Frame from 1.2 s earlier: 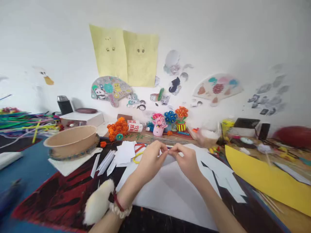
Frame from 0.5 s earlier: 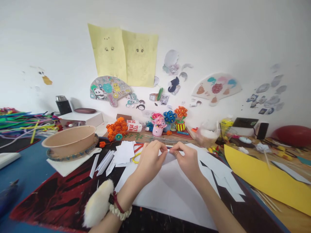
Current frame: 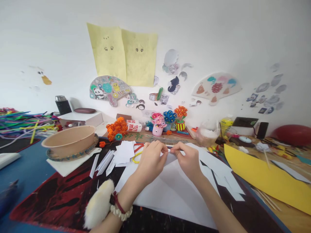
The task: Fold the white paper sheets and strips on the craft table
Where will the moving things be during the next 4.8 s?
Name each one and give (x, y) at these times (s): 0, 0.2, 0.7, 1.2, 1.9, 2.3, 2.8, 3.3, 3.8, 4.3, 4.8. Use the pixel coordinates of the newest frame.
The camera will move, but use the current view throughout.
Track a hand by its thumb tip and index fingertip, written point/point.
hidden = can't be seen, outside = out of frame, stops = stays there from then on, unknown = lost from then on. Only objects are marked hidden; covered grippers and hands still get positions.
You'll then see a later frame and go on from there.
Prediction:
small folded white paper: (170, 157) (174, 156) (171, 157) (170, 156) (169, 158) (172, 155) (170, 157) (169, 157) (176, 153) (168, 160) (173, 156)
right hand: (173, 149)/(173, 154) (181, 144)/(181, 148) (175, 148)/(174, 153) (173, 146)/(175, 146) (169, 150)/(170, 152) (175, 146)/(177, 147) (173, 148)/(175, 150) (171, 149)/(172, 150) (182, 143)/(183, 144) (170, 150)/(170, 152) (175, 146)/(176, 148)

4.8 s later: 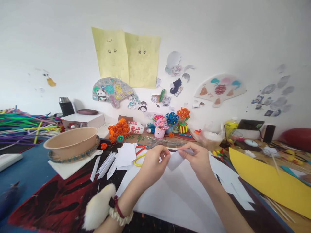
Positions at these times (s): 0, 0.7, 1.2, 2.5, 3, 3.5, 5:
small folded white paper: (176, 159) (184, 151) (188, 161) (188, 150) (171, 165) (178, 159) (173, 164)
left hand: (168, 156)/(170, 159) (163, 154)/(165, 157) (177, 160)/(180, 163) (164, 156)/(167, 159) (168, 153)/(170, 154) stops
right hand: (178, 150)/(179, 151) (191, 143)/(192, 144) (173, 156)/(177, 164) (197, 142)/(198, 144) (172, 151)/(172, 156) (181, 147)/(180, 149) (176, 148)/(175, 152)

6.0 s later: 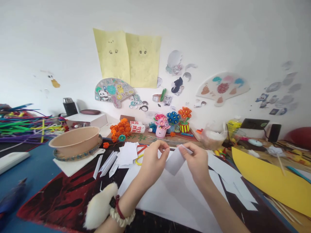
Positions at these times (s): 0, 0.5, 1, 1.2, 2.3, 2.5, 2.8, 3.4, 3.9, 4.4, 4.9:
small folded white paper: (175, 161) (177, 158) (184, 154) (184, 154) (173, 159) (175, 158) (175, 159) (172, 162) (171, 160) (171, 159) (176, 154)
left hand: (168, 150)/(169, 152) (170, 153)/(171, 155) (171, 155)/(172, 158) (170, 155)/(172, 158) (170, 152)/(171, 154) (170, 153)/(172, 155) (169, 153)/(171, 154) (168, 151)/(170, 153) (165, 152)/(168, 154) stops
right hand: (179, 146)/(180, 150) (181, 145)/(180, 149) (192, 140)/(190, 143) (195, 140)/(194, 142) (172, 149)/(173, 154) (177, 147)/(176, 151) (179, 146)/(179, 151) (172, 149)/(171, 153) (169, 153)/(171, 158) (172, 151)/(173, 155) (182, 146)/(184, 146)

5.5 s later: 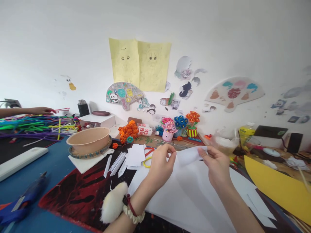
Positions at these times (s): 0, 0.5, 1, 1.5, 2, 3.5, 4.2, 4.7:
small folded white paper: (189, 155) (180, 163) (190, 156) (181, 155) (182, 158) (184, 161) (183, 165) (182, 159)
left hand: (173, 153)/(175, 155) (175, 155)/(178, 156) (173, 154)/(175, 157) (175, 153)/(178, 154) (183, 157)/(185, 156) (189, 169)/(190, 164) (183, 160)/(184, 163) (175, 158)/(178, 158)
right hand: (198, 147)/(200, 150) (181, 155)/(181, 159) (200, 147)/(201, 150) (186, 150)/(184, 153) (184, 150)/(182, 155) (182, 155)/(186, 160) (185, 156)/(187, 159) (178, 155)/(179, 143)

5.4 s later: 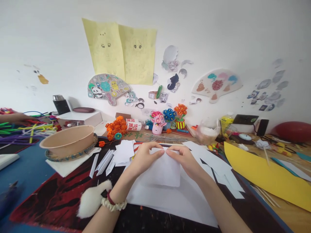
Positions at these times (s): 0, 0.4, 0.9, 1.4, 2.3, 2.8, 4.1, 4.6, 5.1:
small folded white paper: (163, 168) (165, 170) (165, 180) (168, 181) (166, 163) (167, 157) (167, 152) (166, 146) (164, 145)
left hand: (165, 151)/(165, 154) (164, 154)/(165, 157) (167, 158)/(166, 163) (169, 154)/(167, 160) (163, 144)/(161, 148) (162, 142)/(159, 149) (161, 141)/(159, 147) (161, 142)/(160, 149) (160, 140)/(160, 146)
right hand: (166, 151)/(165, 157) (167, 153)/(166, 159) (166, 159)/(169, 167) (168, 155)/(169, 163) (171, 148)/(170, 149) (173, 146)/(175, 151) (173, 144)/(167, 142) (171, 146)/(167, 143) (170, 149)/(164, 147)

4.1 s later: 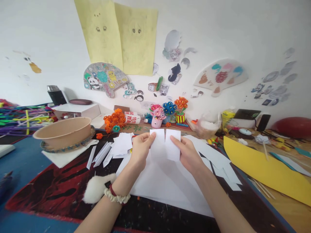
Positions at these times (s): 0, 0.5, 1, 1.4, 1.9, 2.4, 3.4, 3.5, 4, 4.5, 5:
small folded white paper: (165, 144) (164, 139) (162, 137) (163, 135) (144, 126) (159, 137) (132, 145) (132, 145) (133, 144) (122, 141) (122, 141)
wide white paper strip: (199, 146) (199, 146) (199, 146) (199, 146) (199, 146) (199, 146) (196, 144) (197, 144) (200, 151) (192, 148) (166, 149)
left hand: (159, 133)/(157, 140) (159, 134)/(157, 142) (158, 132)/(158, 139) (160, 139)/(158, 144) (148, 131)/(146, 138) (159, 139)/(157, 146) (129, 132)/(131, 129) (130, 132)/(132, 130) (131, 133)/(135, 134) (144, 139)/(147, 141) (161, 136)/(160, 132)
right hand: (172, 136)/(165, 135) (170, 138)/(165, 136) (168, 142)/(162, 139) (168, 144)/(166, 142) (177, 136)/(179, 136) (166, 141)/(159, 148) (200, 147)/(204, 144) (198, 149)/(204, 147) (200, 147)/(206, 143) (196, 136)/(196, 129) (175, 144)/(173, 134)

